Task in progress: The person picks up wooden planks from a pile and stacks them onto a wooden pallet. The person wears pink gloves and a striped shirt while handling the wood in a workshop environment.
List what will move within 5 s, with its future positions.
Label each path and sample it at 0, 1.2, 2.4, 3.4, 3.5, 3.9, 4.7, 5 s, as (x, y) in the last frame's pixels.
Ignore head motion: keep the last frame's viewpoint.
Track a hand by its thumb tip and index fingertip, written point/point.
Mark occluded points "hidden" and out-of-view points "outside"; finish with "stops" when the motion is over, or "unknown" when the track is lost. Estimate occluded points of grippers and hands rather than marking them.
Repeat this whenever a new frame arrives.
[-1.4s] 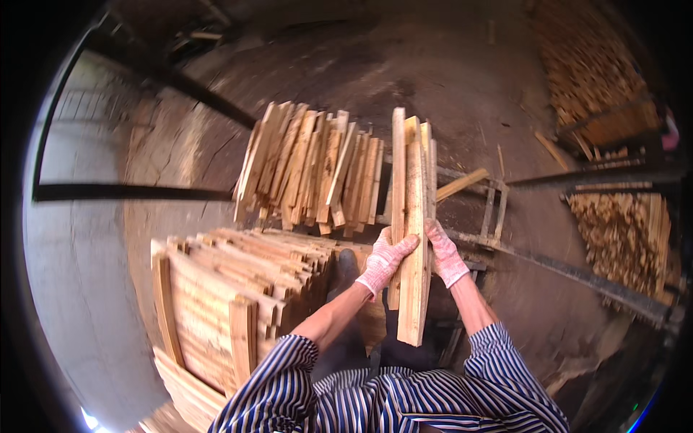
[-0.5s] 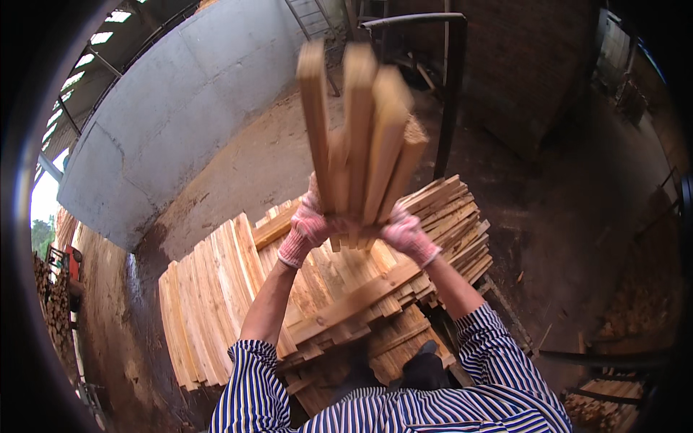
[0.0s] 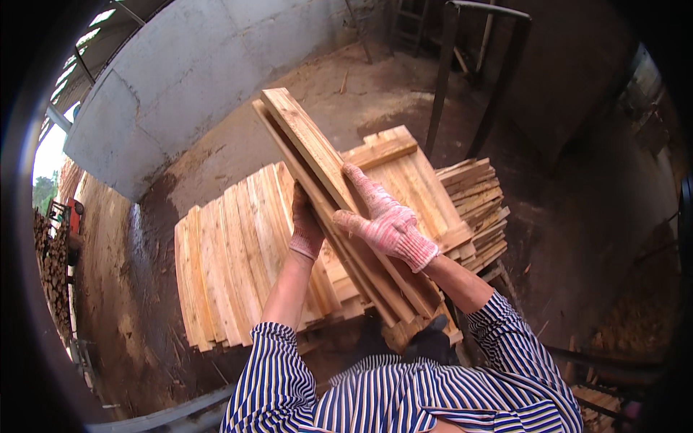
bundle of wooden planks: (344, 211) (304, 250) (330, 236) (358, 236) (358, 236) hidden hidden hidden
left hand: (293, 183)/(315, 169) (274, 228)/(290, 223) (314, 200)/(333, 207) (355, 229)/(392, 235) (447, 303)/(460, 283) (461, 256)/(454, 268) (452, 238)/(439, 246) (470, 251)/(454, 252)
right hand: (336, 219)/(353, 164) (320, 230)/(325, 213) (318, 233)/(337, 200) (460, 324)/(460, 318) (469, 330)/(468, 327) (475, 314)/(473, 313) (460, 246)/(469, 255) (467, 258)/(475, 257)

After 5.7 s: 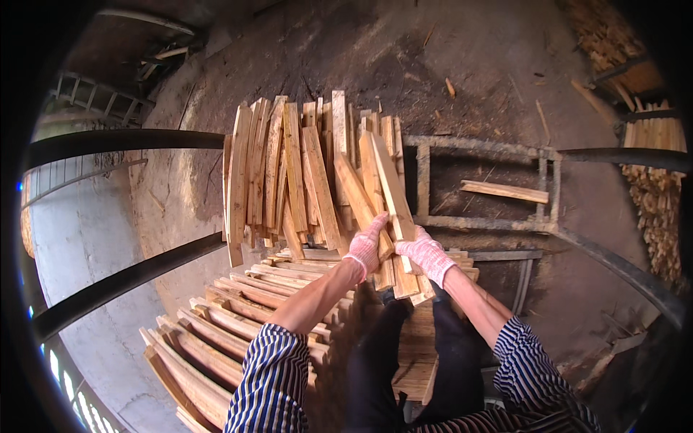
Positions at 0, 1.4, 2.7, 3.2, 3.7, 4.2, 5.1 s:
bundle of wooden planks: (384, 211) hidden outside outside outside outside outside
left hand: (386, 214)/(388, 217) outside/(141, 428) outside outside outside outside (132, 375)/(124, 346)
right hand: (392, 248)/(410, 228) outside/(146, 430) outside outside outside/(199, 425) outside outside/(314, 422)

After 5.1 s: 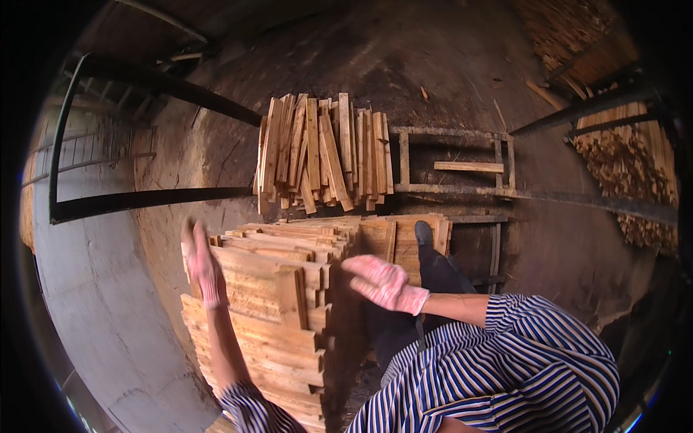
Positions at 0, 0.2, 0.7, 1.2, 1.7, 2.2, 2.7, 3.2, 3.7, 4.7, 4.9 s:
bundle of wooden planks: (323, 149) (323, 149) (323, 149) (334, 154) (349, 154) (344, 163) (357, 160) (386, 174) (414, 195) (159, 407) (184, 413)
left hand: (202, 228)/(192, 216) (303, 164)/(299, 159) (308, 171)/(309, 163) (340, 165)/(328, 164) (328, 160)/(315, 165) (332, 165)/(325, 175) (352, 156)/(351, 168) (385, 185)/(393, 192) (417, 218)/(404, 233) (219, 416)/(188, 406) (237, 409)/(216, 405)
right hand: (354, 285)/(346, 265) (402, 229)/(405, 217) (380, 197)/(384, 187) (352, 175)/(338, 169) (353, 177)/(357, 169) (340, 188)/(347, 181) (361, 183)/(368, 181) (394, 191)/(409, 187) (428, 219)/(434, 205) (232, 419)/(178, 378) (231, 425)/(197, 396)

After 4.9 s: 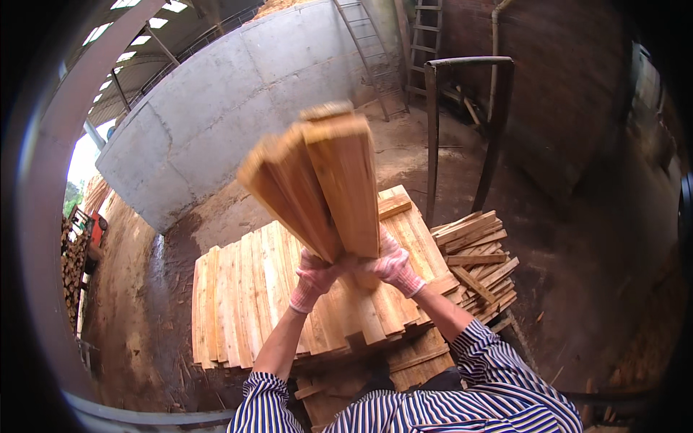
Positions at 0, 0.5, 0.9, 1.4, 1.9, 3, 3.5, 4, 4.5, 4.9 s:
bundle of wooden planks: (330, 206) (338, 278) (340, 290) (344, 268) (356, 266) (409, 254) hidden hidden hidden hidden
bundle of wooden planks: hidden hidden hidden hidden hidden hidden (484, 274) (484, 274) (484, 283) (485, 309)
left hand: (349, 265)/(343, 242) (316, 275)/(344, 269) (312, 267)/(328, 262) (335, 255)/(346, 251) (332, 240)/(352, 246) (378, 220)/(366, 204) (474, 253)/(468, 246) (451, 275)/(464, 253) (468, 300)/(467, 284) (457, 246)/(451, 230)
right hand: (351, 261)/(347, 221) (327, 314)/(354, 271) (368, 263)/(387, 236) (339, 276)/(369, 250) (376, 245)/(399, 225) (413, 233)/(426, 214) (474, 353)/(484, 350) (475, 372)/(481, 372) (473, 312)/(474, 313) (480, 312)/(473, 315)

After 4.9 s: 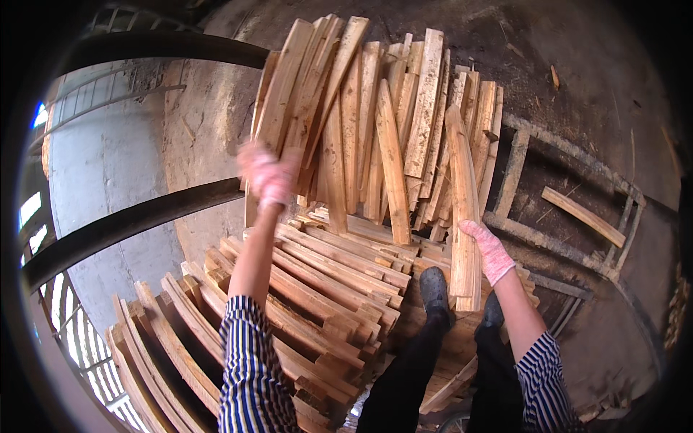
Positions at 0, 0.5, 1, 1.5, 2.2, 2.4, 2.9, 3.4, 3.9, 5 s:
bundle of wooden planks: (463, 211) (466, 216) (534, 288) hidden hidden hidden outside outside outside outside
wooden plank: hidden hidden hidden hidden hidden hidden outside (133, 420) (156, 400) (144, 412)
left hand: (294, 158)/(256, 153) (301, 168)/(285, 167) (537, 362)/(486, 325) unknown
right hand: (459, 222)/(453, 227) (459, 243)/(471, 219) (534, 317)/(565, 234) unknown

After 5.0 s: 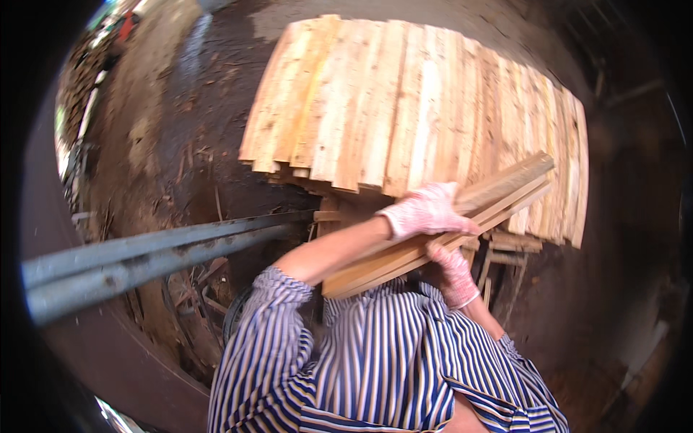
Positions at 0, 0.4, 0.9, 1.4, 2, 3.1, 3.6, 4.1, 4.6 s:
bundle of wooden planks: (439, 227) (410, 243) (370, 232) (361, 237) (382, 254) (519, 199) (519, 188) (537, 181) (537, 181)
wooden plank: hidden (316, 118) (308, 120) (309, 120) (319, 123) (365, 157) (365, 160) (501, 216) hidden
left hand: (471, 229)/(446, 193) (342, 134)/(334, 102) (337, 138)/(330, 101) (338, 140)/(335, 99) (338, 139)/(340, 103) (358, 175)/(367, 138) (346, 168)/(360, 129) (467, 277)/(479, 259) (507, 271)/(503, 259)
right hand: (432, 247)/(428, 224) (416, 231)/(413, 231) (381, 224)/(377, 221) (349, 228)/(346, 227) (374, 247)/(372, 246) (536, 204)/(532, 189) (516, 183)/(519, 174) (542, 188)/(542, 177) (512, 302)/(517, 303)

